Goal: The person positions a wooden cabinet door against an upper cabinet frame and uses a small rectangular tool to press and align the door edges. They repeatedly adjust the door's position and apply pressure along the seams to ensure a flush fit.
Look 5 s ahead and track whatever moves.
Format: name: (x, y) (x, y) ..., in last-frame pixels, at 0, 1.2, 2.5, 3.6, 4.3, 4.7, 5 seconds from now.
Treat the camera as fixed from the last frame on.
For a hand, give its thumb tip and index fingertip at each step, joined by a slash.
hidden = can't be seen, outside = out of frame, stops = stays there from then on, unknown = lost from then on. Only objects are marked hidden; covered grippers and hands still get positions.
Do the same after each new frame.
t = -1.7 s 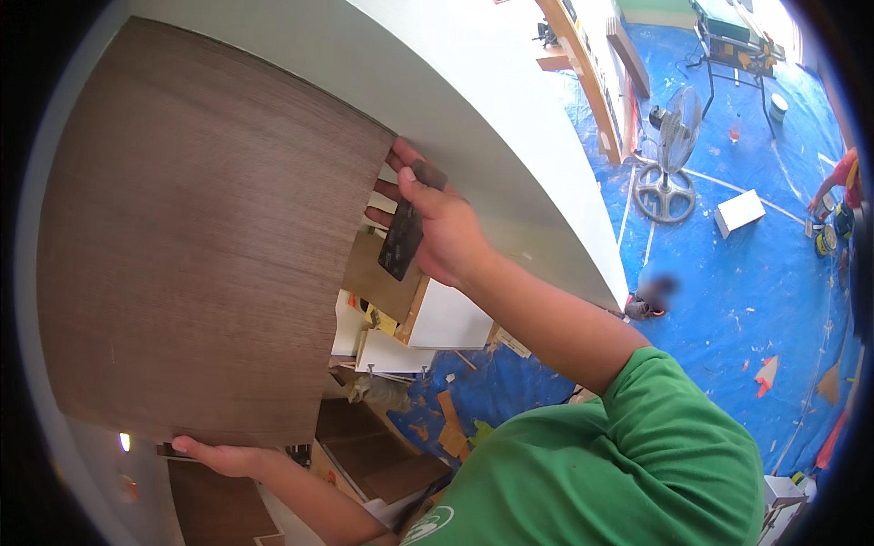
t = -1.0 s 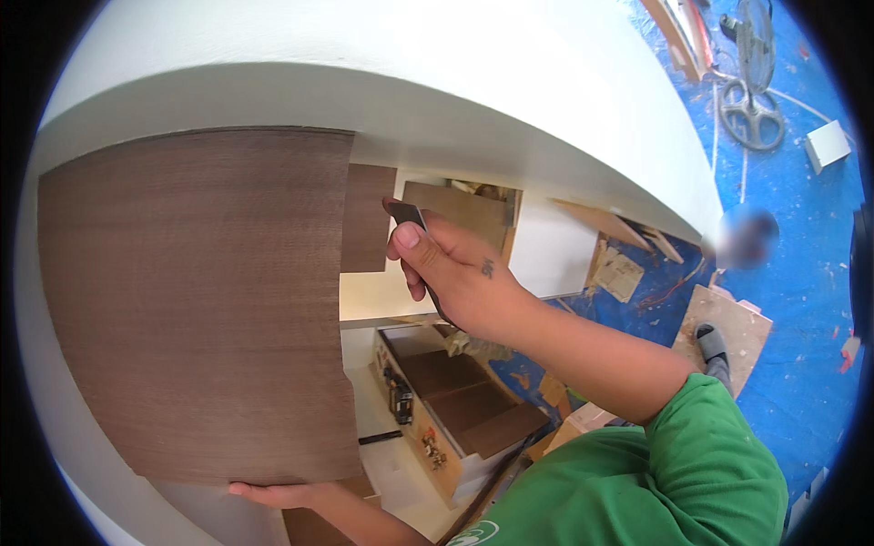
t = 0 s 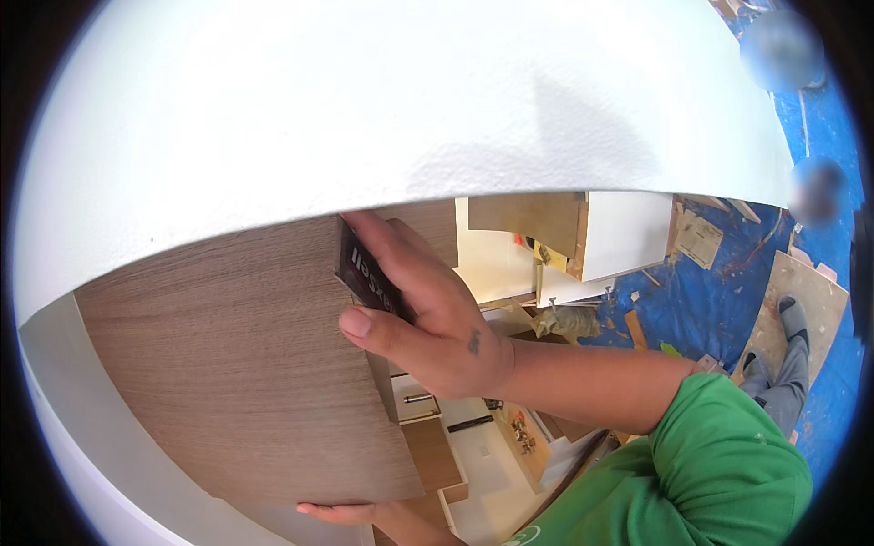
small dark rectangular metal blade: (374, 287) (358, 260) (364, 333) (370, 331) (366, 272) (371, 258) (371, 256)
left hand: (302, 510)/(288, 468) (300, 506)/(295, 469) (299, 503)/(294, 464) (294, 504)/(296, 469) (424, 400)/(339, 314) (413, 353)/(337, 292) (387, 353)/(336, 292)
right hand: (344, 318)/(347, 207) (342, 282)/(366, 212) (333, 255)/(379, 306) (340, 272)/(380, 313) (345, 278)/(357, 222) (359, 284)/(365, 247) (368, 289)/(371, 279)

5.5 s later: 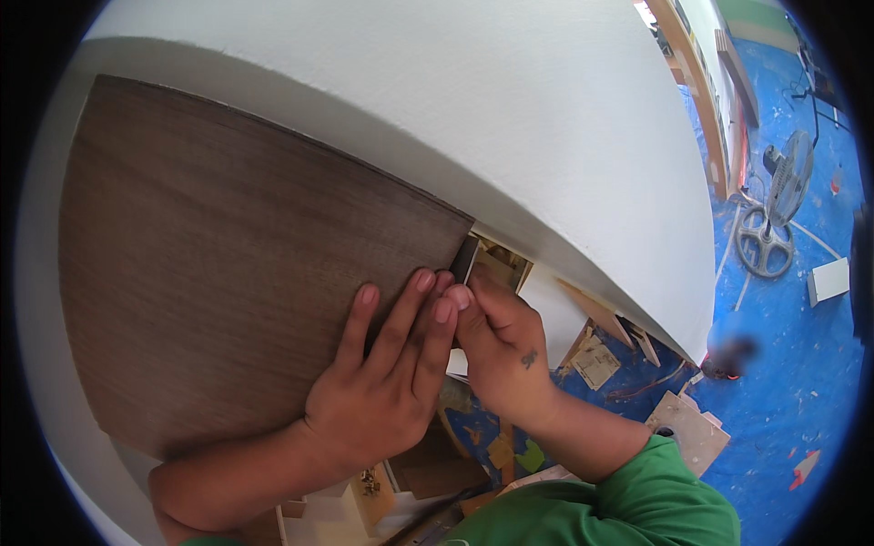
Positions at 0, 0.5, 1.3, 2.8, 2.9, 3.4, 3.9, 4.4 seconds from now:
small dark rectangular metal blade: (463, 266) (463, 273) (462, 259) (466, 257) (470, 253) stops
left hand: (426, 363)/(440, 295) (432, 369)/(443, 300) (426, 362)/(438, 290) (432, 360)/(443, 290) (434, 358)/(444, 288) (433, 356)/(445, 283) (426, 353)/(444, 276) (418, 350)/(430, 276)
right hand: (450, 295)/(437, 299) (451, 302)/(439, 308) (449, 285)/(434, 296) (455, 284)/(439, 296) (457, 280)/(441, 292) (458, 272)/(439, 284) (463, 253)/(435, 268) (457, 265)/(444, 289)

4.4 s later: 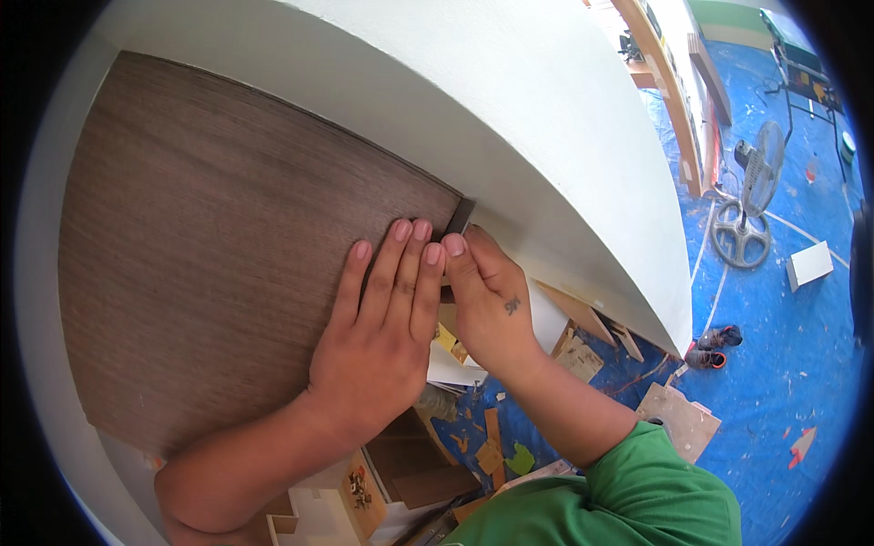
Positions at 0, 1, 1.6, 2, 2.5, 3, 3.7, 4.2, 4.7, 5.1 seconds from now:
small dark rectangular metal blade: (457, 224) (462, 214) (442, 270) (546, 342) (701, 436) (724, 474) (714, 486) (719, 469) (719, 491) (626, 381)
left hand: (415, 320)/(424, 248) (423, 310)/(428, 234) (323, 512)/(283, 449) (453, 498)/(462, 472) (474, 193)/(476, 183) (512, 212)/(522, 219) (459, 248)/(465, 196) (426, 265)/(444, 211) (439, 289)/(477, 227) outside/(306, 518)
right hand: (449, 237)/(437, 264) (456, 226)/(457, 249) (463, 205)/(463, 237) (557, 306)/(564, 323) (706, 415)/(701, 417) (730, 459)/(728, 458) (719, 470)/(718, 470) (727, 457)/(720, 460) (722, 475)/(717, 480) (627, 378)/(616, 374)

